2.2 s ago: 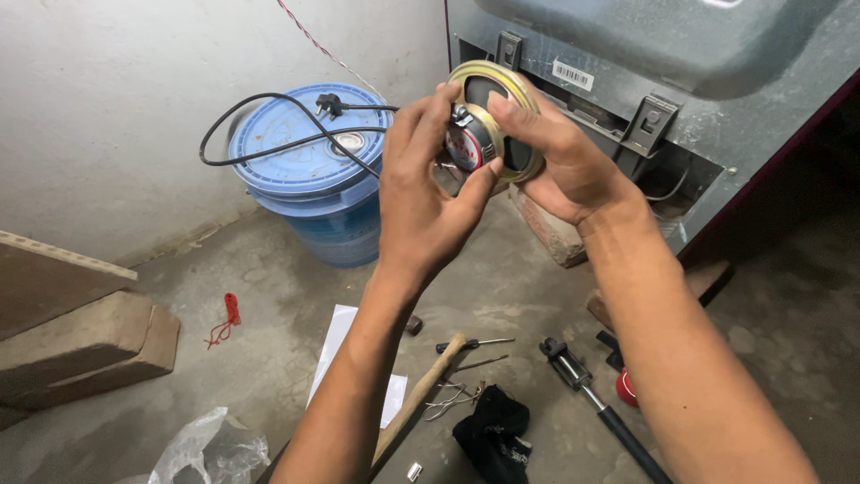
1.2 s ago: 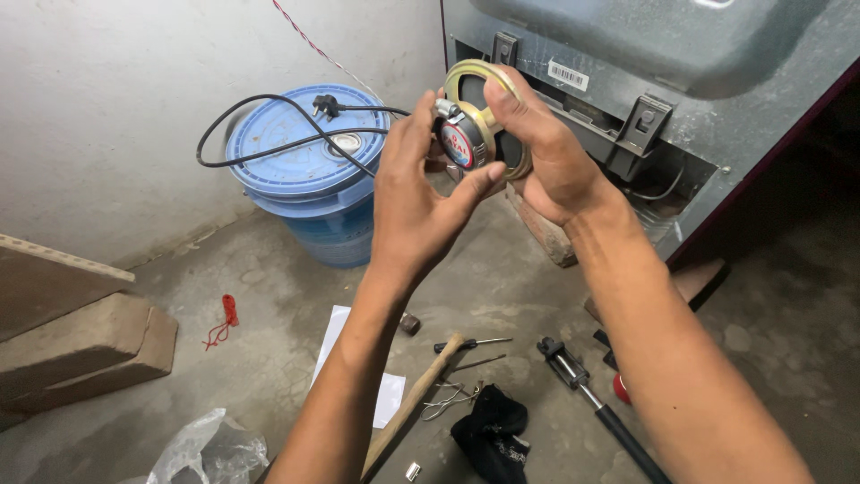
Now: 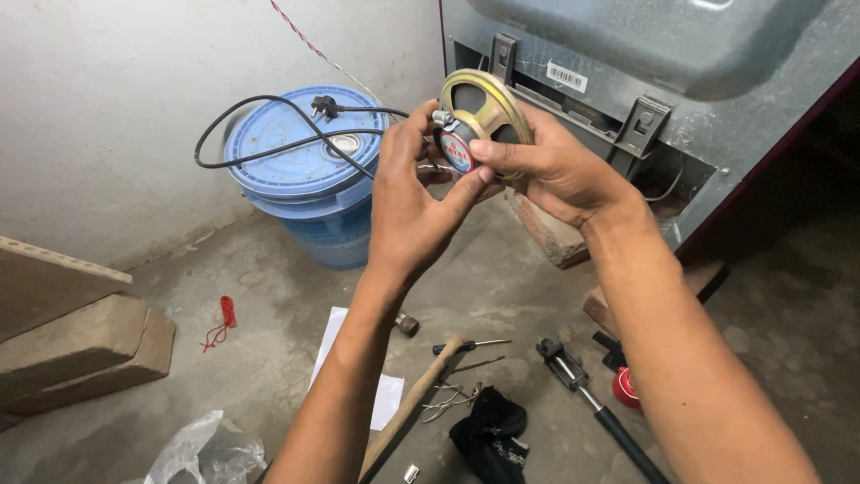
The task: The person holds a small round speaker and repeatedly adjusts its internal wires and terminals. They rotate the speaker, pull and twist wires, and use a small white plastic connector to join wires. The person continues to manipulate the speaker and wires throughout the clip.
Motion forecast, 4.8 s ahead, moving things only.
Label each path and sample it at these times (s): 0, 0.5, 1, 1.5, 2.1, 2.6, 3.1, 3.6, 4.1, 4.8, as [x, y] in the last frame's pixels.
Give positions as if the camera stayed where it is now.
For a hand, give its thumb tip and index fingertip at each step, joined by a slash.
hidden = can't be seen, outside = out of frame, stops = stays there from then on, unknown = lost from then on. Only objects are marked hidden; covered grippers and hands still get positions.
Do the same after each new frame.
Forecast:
metal hose clamp: [445, 121] [438, 132] hidden hidden hidden hidden [430, 108] [437, 104] [442, 98] [451, 103]
left hand: [487, 170]/[436, 99] [448, 135]/[439, 121] [435, 125]/[432, 127] [449, 133]/[445, 124] [429, 121]/[433, 124] [429, 116]/[431, 116] [485, 155]/[425, 91] [486, 147]/[423, 83] [485, 144]/[428, 73] [476, 160]/[419, 77]
right hand: [479, 146]/[460, 116] [479, 152]/[457, 123] [490, 150]/[461, 121] [484, 154]/[457, 124] [497, 144]/[455, 118] [490, 123]/[456, 106] [482, 114]/[455, 103] [480, 117]/[450, 103] [481, 117]/[454, 108] [473, 108]/[448, 108]

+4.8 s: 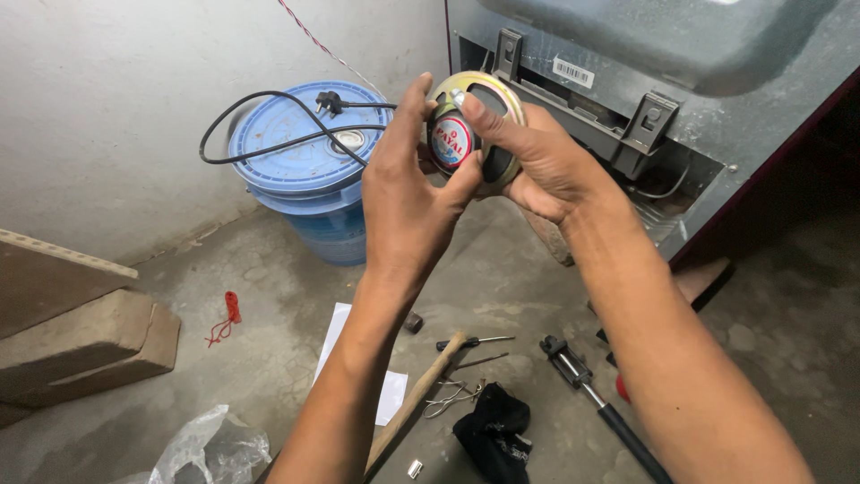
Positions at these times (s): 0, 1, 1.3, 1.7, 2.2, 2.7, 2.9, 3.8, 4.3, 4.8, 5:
small round speaker with gold frame: [473, 133] [470, 156] [467, 153] [476, 178] [470, 167] [416, 83] [408, 75] [431, 75] [450, 65] [437, 67] [436, 65]
metal hose clamp: [454, 100] [445, 125] [449, 113] [465, 130] [448, 121] [403, 18] [393, 20] [431, 18] [445, 20] [435, 11] [436, 13]
left hand: [479, 157]/[422, 72] [445, 147]/[429, 119] [446, 143]/[426, 113] [423, 154]/[437, 129] [425, 133]/[428, 114] [377, 13]/[368, 14] [366, 18]/[355, 27] [379, 54]/[378, 30] [462, 94]/[415, 48] [454, 87]/outside [456, 91]/[410, 6]
right hand: [476, 104]/[450, 104] [485, 117]/[472, 93] [477, 113]/[457, 99] [480, 163]/[450, 126] [480, 121]/[452, 110] [438, 38]/[417, 19] [420, 28]/[406, 7] [478, 11]/[442, 9] [482, 17]/[454, 6] [476, 10]/[442, 3] [470, 11]/[436, 4]

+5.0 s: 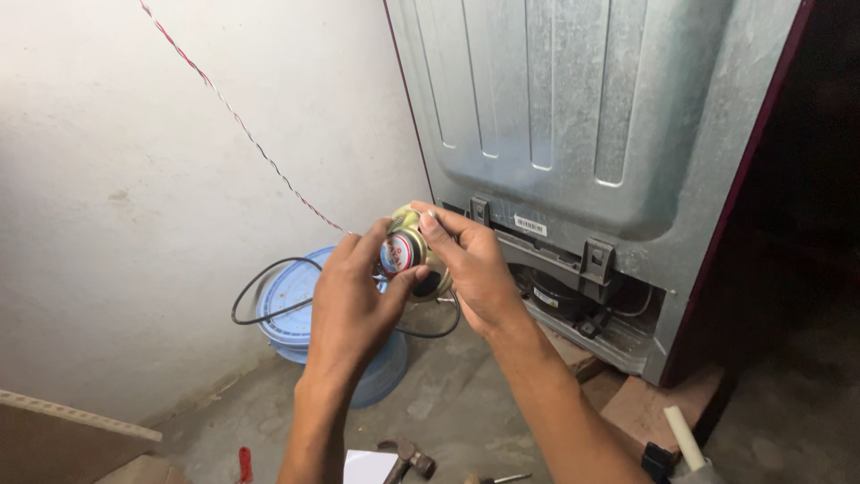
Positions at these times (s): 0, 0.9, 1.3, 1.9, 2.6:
small round speaker with gold frame: [410, 253] [415, 261] [381, 258] [255, 245] [17, 189]
metal hose clamp: [406, 221] [403, 221] [368, 214] [250, 179] outside
left hand: [425, 271]/[387, 219] [386, 279]/[382, 243] [352, 262]/[339, 228] [201, 209]/[153, 162] outside
right hand: [429, 218]/[408, 210] [431, 219]/[408, 216] [401, 212]/[376, 211] [287, 186]/[260, 186] [54, 94]/[24, 107]

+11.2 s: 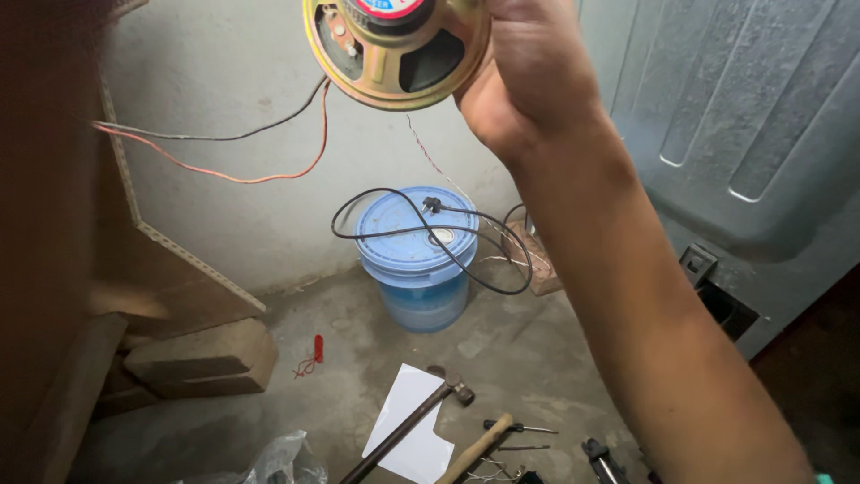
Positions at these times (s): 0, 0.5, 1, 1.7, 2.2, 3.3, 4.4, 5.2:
small round speaker with gold frame: hidden [518, 134] [530, 197] [520, 266] [520, 297] [511, 291] [525, 277] [518, 261]
metal hose clamp: hidden hidden [541, 144] [527, 223] [516, 259] [511, 257] [523, 251] [523, 257]

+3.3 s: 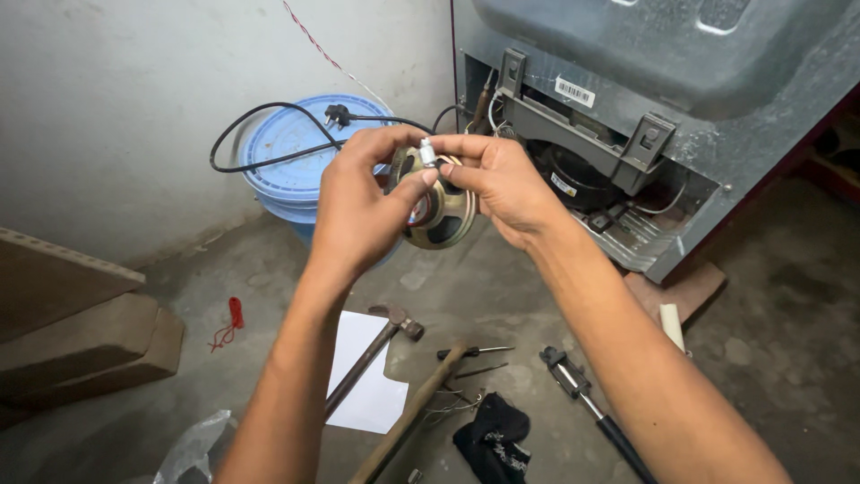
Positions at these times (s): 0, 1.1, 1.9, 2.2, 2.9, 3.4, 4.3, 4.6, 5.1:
small round speaker with gold frame: [434, 199] [448, 176] [438, 157] [446, 166] [457, 151] [451, 161] [458, 144] [457, 141] [457, 127]
metal hose clamp: [427, 153] [441, 140] [441, 148] [451, 169] [433, 186] [428, 203] [432, 179] [434, 171] [436, 155]
left hand: [428, 178]/[418, 142] [457, 204]/[451, 154] [460, 165]/[408, 126] [455, 195]/[412, 119] [461, 198]/[416, 107] [469, 205]/[412, 99] [468, 188]/[418, 107] [457, 186]/[429, 126] [454, 170]/[424, 139]
right hand: [439, 170]/[420, 149] [464, 129]/[439, 123] [458, 140]/[446, 109] [464, 130]/[451, 107] [468, 119]/[461, 85] [452, 135]/[443, 94] [459, 140]/[463, 80] [471, 127]/[474, 87] [477, 110]/[483, 83]

